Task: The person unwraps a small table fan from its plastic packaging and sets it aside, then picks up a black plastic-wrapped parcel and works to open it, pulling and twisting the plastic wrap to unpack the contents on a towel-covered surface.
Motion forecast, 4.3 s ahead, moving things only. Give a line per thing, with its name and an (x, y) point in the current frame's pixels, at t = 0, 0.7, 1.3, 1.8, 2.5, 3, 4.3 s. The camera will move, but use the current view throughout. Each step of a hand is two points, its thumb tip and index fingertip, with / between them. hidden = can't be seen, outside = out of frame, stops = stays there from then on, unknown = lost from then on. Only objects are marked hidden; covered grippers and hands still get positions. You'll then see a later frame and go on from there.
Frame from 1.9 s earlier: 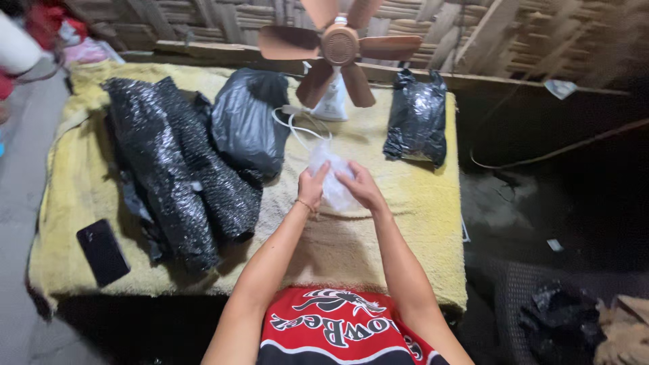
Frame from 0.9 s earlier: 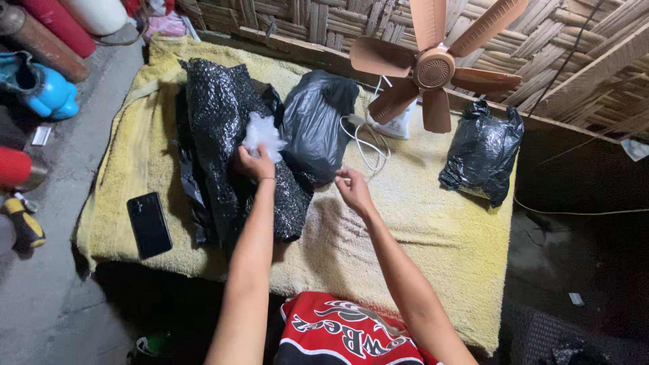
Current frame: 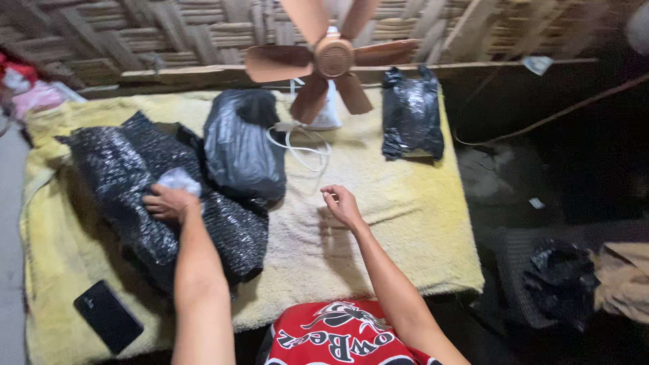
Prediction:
small black plastic-wrapped parcel: (412, 115) (412, 115) (403, 106) (383, 128) (378, 155) (378, 155) (363, 172)
left hand: (179, 179)/(151, 186) (199, 159)/(170, 161) (351, 182)/(341, 169) (351, 163)/(337, 152) (348, 172)/(347, 171) (328, 163)/(331, 157) (304, 172)/(308, 165)
right hand: (322, 191)/(320, 186) (386, 149)/(391, 139) (390, 128)/(429, 103) (379, 150)/(389, 130) (384, 168)/(388, 143) (388, 181)/(394, 154) (401, 165)/(380, 163)

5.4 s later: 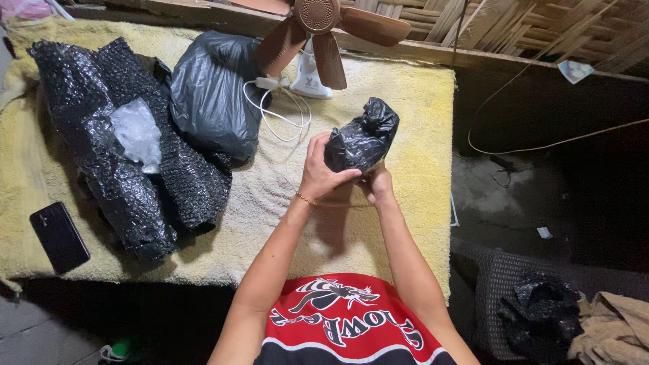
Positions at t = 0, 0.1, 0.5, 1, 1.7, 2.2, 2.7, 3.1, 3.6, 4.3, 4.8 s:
small black plastic-wrapped parcel: (361, 142) (363, 140) (356, 149) (349, 171) (345, 176) (346, 182) (346, 174) (344, 173) (348, 171) stops
left hand: (360, 173)/(335, 135) (356, 173)/(337, 144) (343, 175)/(341, 161) (332, 205)/(333, 203) (347, 204)/(331, 189) (345, 188)/(307, 154) (339, 206)/(325, 155) (337, 193)/(322, 153) (314, 151)/(338, 148) (334, 188)/(337, 159) (327, 167)/(336, 156)
right hand: (380, 148)/(358, 152) (382, 146)/(358, 148) (394, 155)/(367, 144) (396, 156)/(376, 157) (357, 186)/(374, 153) (360, 197)/(377, 152) (354, 190)/(357, 164) (355, 196)/(360, 159) (359, 191)/(362, 155) (381, 184)/(378, 175) (378, 172)/(379, 163)

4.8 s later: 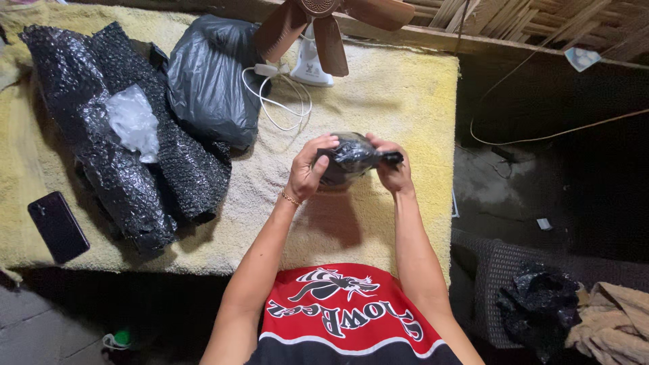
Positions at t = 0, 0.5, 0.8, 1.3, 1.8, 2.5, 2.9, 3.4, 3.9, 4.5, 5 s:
small black plastic-wrapped parcel: (350, 158) (354, 139) (351, 135) (354, 134) (362, 131) (357, 126) (354, 127) (350, 127) (346, 119) (358, 131) (361, 133)
left hand: (328, 155)/(336, 144) (329, 134)/(328, 136) (325, 131)/(326, 133) (331, 140)/(327, 132) (338, 143)/(331, 132) (330, 142)/(325, 132) (324, 138)/(325, 136) (302, 90)/(320, 108) (320, 101)/(321, 110) (347, 113)/(332, 107) (355, 121)/(345, 117)
right hand: (379, 161)/(381, 152) (376, 108)/(382, 103) (354, 134)/(357, 132) (347, 143)/(349, 136) (345, 145)/(350, 140) (345, 135)/(347, 138) (344, 130)/(344, 138) (322, 107)/(336, 111) (320, 98)/(322, 107) (331, 78)/(345, 89) (353, 113)/(363, 102)

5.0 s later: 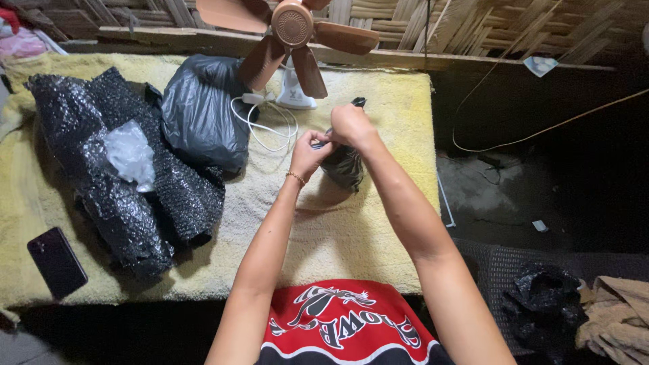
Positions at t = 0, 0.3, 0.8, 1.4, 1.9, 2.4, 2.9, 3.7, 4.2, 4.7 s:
small black plastic-wrapped parcel: (342, 154) (342, 156) (345, 152) (351, 148) (347, 148) (347, 156) (334, 162) (323, 165) (317, 166) (322, 167)
left hand: (335, 144)/(325, 140) (331, 150)/(319, 148) (343, 156)/(332, 153) (346, 156)/(340, 150) (335, 155)/(327, 144) (323, 167)/(321, 164) (297, 161)/(291, 162) (278, 165)/(275, 162) (279, 163)/(269, 162) (277, 161)/(279, 184)
right hand: (333, 136)/(342, 126) (334, 143)/(343, 138) (343, 138)/(349, 143) (354, 149)/(357, 144) (371, 128)/(368, 127) (368, 130)/(365, 129) (379, 137)/(376, 137) (363, 156)/(369, 147) (361, 157)/(355, 151) (353, 155)/(366, 153)

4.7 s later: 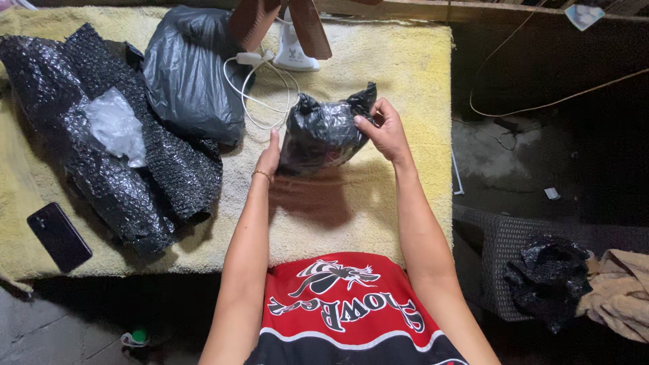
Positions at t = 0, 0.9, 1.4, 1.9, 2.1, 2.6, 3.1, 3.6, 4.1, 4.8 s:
left hand: (275, 126)/(280, 150) (274, 124)/(284, 153) (271, 115)/(288, 144) (305, 141)/(298, 137) (308, 139)/(300, 133) (309, 136)/(299, 129) (304, 135)/(298, 134) (315, 133)/(306, 133) (317, 137)/(308, 138) (313, 144)/(304, 142)
right hand: (357, 120)/(372, 117) (380, 105)/(388, 116) (384, 111)/(388, 125) (384, 115)/(397, 111) (349, 121)/(349, 112) (334, 122)/(339, 116) (339, 128)/(341, 123) (345, 125)/(349, 124) (347, 115)/(352, 111) (347, 139)/(358, 124)

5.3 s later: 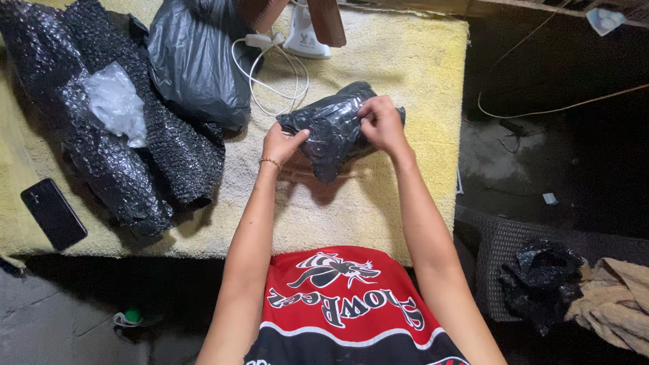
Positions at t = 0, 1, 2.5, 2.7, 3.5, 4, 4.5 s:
small black plastic-wrapped parcel: (335, 127) (328, 123) (361, 102) (363, 100) (356, 109) stops
left hand: (308, 132)/(296, 127) (289, 119)/(284, 121) (329, 117)/(331, 113) (330, 118)/(335, 114) (338, 125)/(346, 119) (340, 104)/(347, 91) (348, 100)/(355, 90)
right hand: (366, 119)/(364, 111) (380, 122)/(376, 107) (334, 128)/(344, 113) (339, 122)/(347, 112) (368, 107)/(365, 109) (355, 116)/(357, 118) (365, 118)/(367, 119)

